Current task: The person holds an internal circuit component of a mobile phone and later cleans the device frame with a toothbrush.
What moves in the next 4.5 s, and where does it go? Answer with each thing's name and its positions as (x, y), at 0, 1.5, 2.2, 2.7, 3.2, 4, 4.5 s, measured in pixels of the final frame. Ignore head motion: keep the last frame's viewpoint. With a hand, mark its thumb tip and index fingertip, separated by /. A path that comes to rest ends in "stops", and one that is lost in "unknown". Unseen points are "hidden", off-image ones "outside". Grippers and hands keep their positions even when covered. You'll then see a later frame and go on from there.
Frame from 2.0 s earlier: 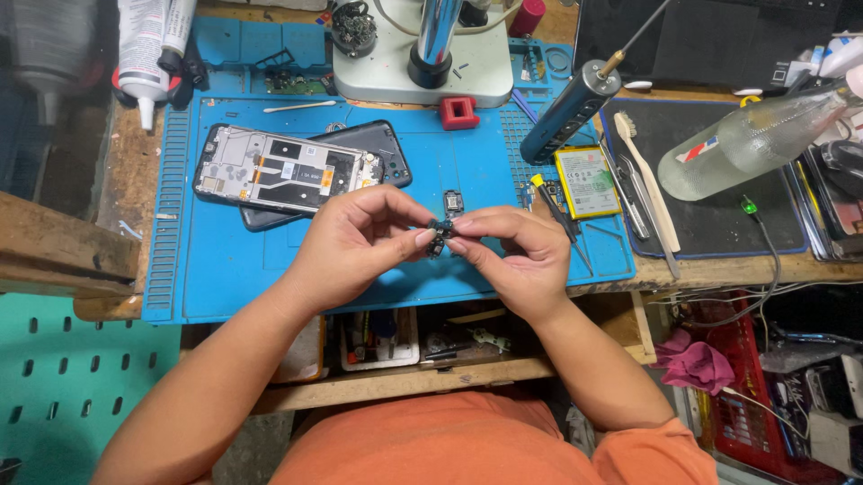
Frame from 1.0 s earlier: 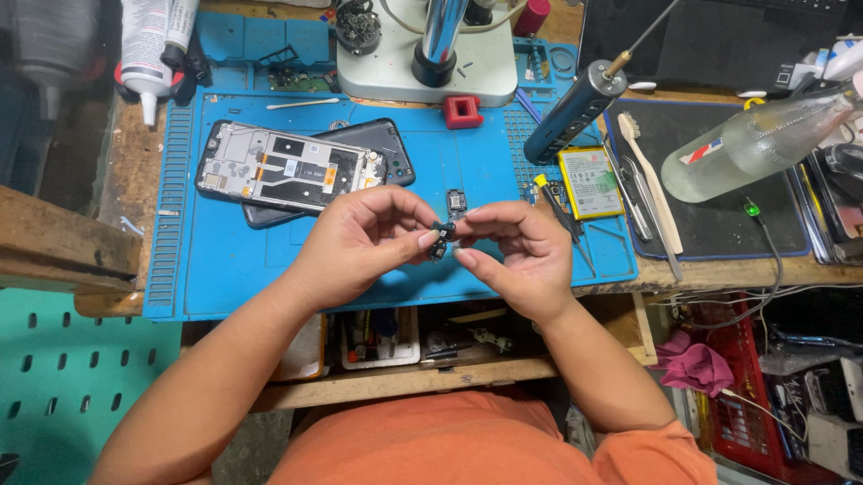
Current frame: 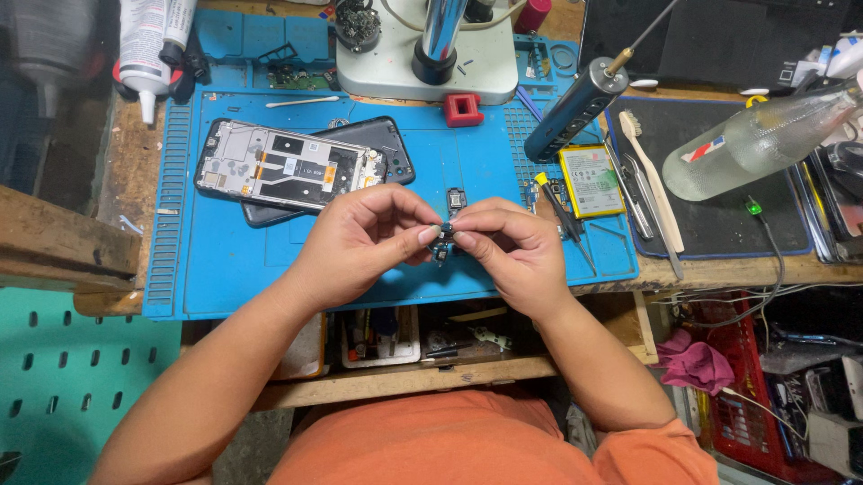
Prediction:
small green circuit board: (444, 242) (453, 240) (457, 258) (447, 260) (451, 259) (435, 235) (436, 240)
left hand: (430, 234)/(435, 225) (435, 251)/(443, 231) (438, 278)/(444, 262) (438, 262)/(434, 238) (436, 260)/(435, 236) (425, 227)/(434, 210) (428, 234)/(437, 215)
right hand: (461, 240)/(455, 227) (462, 245)/(469, 228) (463, 266)/(472, 261) (467, 275)/(458, 255) (464, 268)/(463, 256) (472, 245)/(457, 234) (462, 247)/(457, 236)

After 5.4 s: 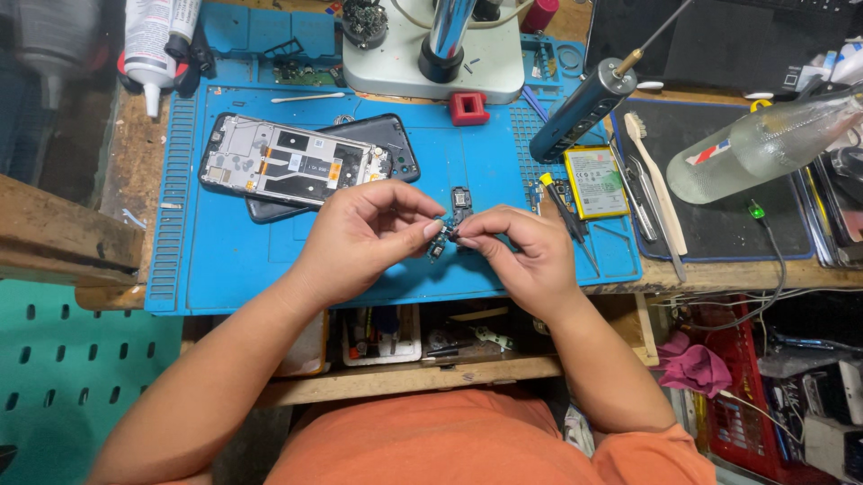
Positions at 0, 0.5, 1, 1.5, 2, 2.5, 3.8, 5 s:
small green circuit board: (442, 238) (442, 242) (441, 251) (449, 257) (448, 251) (446, 256) (447, 244) (444, 244)
left hand: (432, 230)/(438, 215) (433, 235)/(439, 220) (437, 244)/(445, 232) (440, 253)/(451, 242) (435, 244)/(447, 230) (439, 252)/(448, 239) (433, 244)/(443, 222) (429, 239)/(441, 215)
right hand: (472, 236)/(466, 231) (469, 242)/(464, 236) (467, 248)/(457, 241) (466, 246)/(475, 232) (472, 259)/(477, 236) (465, 252)/(463, 243) (467, 245)/(469, 227) (462, 243)/(462, 229)

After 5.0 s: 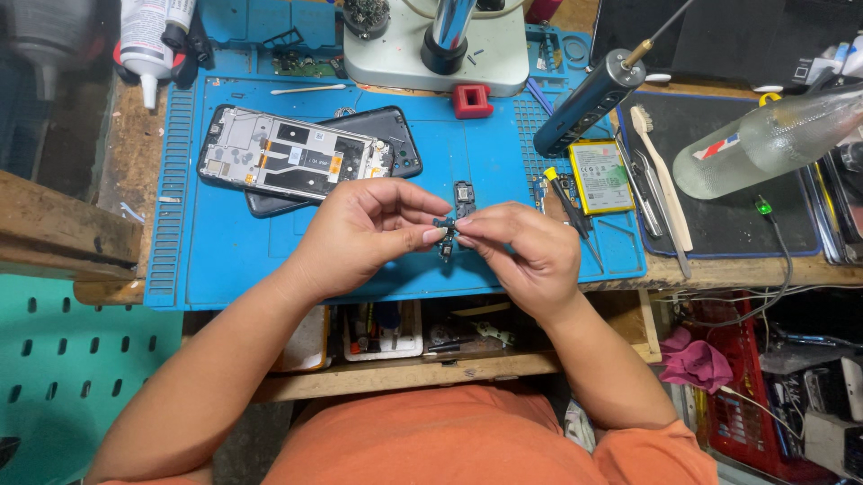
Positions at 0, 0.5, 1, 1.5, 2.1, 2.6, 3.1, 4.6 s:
small green circuit board: (446, 238) (445, 236) (452, 229) (448, 233) (445, 228) (449, 230) (449, 255) (449, 276)
left hand: (431, 233)/(443, 209) (432, 230)/(444, 204) (430, 221)/(444, 204) (439, 229)/(438, 228) (434, 219)/(435, 219) (439, 244)/(447, 221) (433, 250)/(448, 242) (438, 260)/(454, 243)
right hand: (465, 238)/(465, 223) (467, 237)/(472, 221) (464, 249)/(487, 213) (461, 250)/(480, 218) (469, 237)/(465, 222) (471, 243)/(483, 220) (460, 263)/(484, 241) (481, 290)/(481, 287)

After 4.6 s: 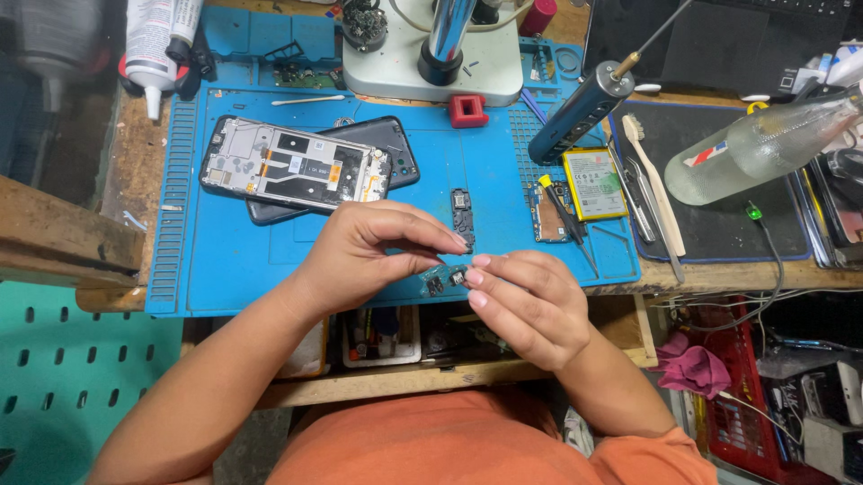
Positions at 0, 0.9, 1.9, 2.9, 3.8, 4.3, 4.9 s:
small green circuit board: (446, 280) (445, 224) (441, 218) (440, 221) (446, 227) stops
left hand: (435, 265)/(451, 248) (430, 232)/(442, 235) (427, 218)/(434, 227) (429, 230)/(423, 223) (432, 231)/(434, 229) (434, 234)/(435, 226) (432, 238)/(435, 220)
right hand: (477, 294)/(477, 290) (465, 245)/(472, 229) (465, 238)/(461, 224) (462, 250)/(467, 234) (462, 259)/(458, 243) stops

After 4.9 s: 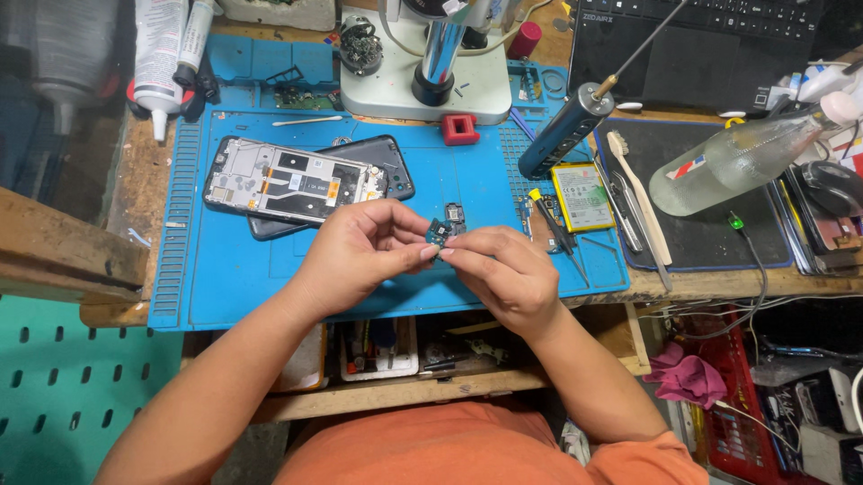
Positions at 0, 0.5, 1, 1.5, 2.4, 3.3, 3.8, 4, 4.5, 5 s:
right hand: (452, 266)/(449, 251) (451, 260)/(454, 240) (450, 260)/(452, 246) (456, 258)/(454, 247) (459, 254)/(451, 242) (451, 257)/(453, 244) (449, 266)/(454, 240) (457, 256)/(452, 236) (461, 256)/(464, 242) (454, 265)/(453, 236)

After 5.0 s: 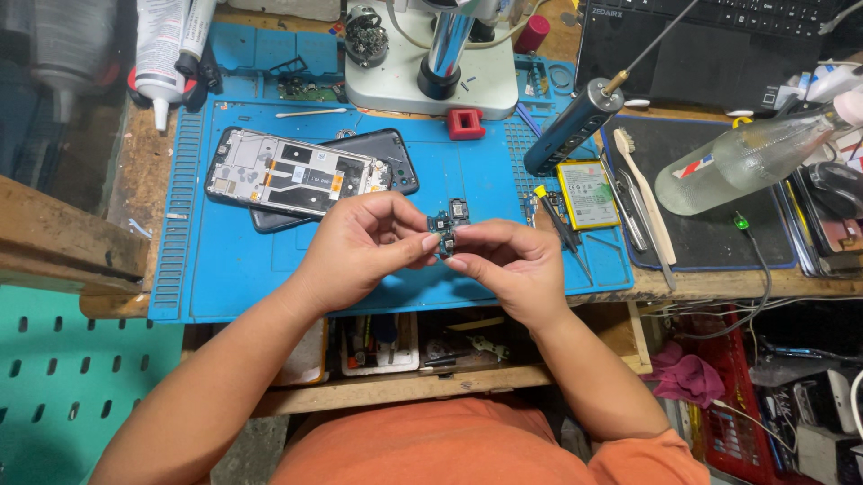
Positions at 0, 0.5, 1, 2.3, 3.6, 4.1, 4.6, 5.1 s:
small green circuit board: (442, 233) (443, 235) (444, 236) (444, 238) (444, 254) (442, 267) (441, 264) (445, 253)
left hand: (428, 242)/(424, 235) (429, 245)/(424, 236) (429, 245)/(425, 236) (433, 247)/(428, 240) (425, 255)/(440, 245) (425, 265)/(436, 258) (429, 263)/(443, 252) (434, 263)/(447, 248)
right hand: (458, 262)/(458, 232) (463, 252)/(463, 239) (473, 243)/(464, 229) (476, 241)/(463, 232) (460, 267)/(472, 246) (464, 269)/(469, 258) (465, 268)/(465, 254) (466, 261)/(470, 250)

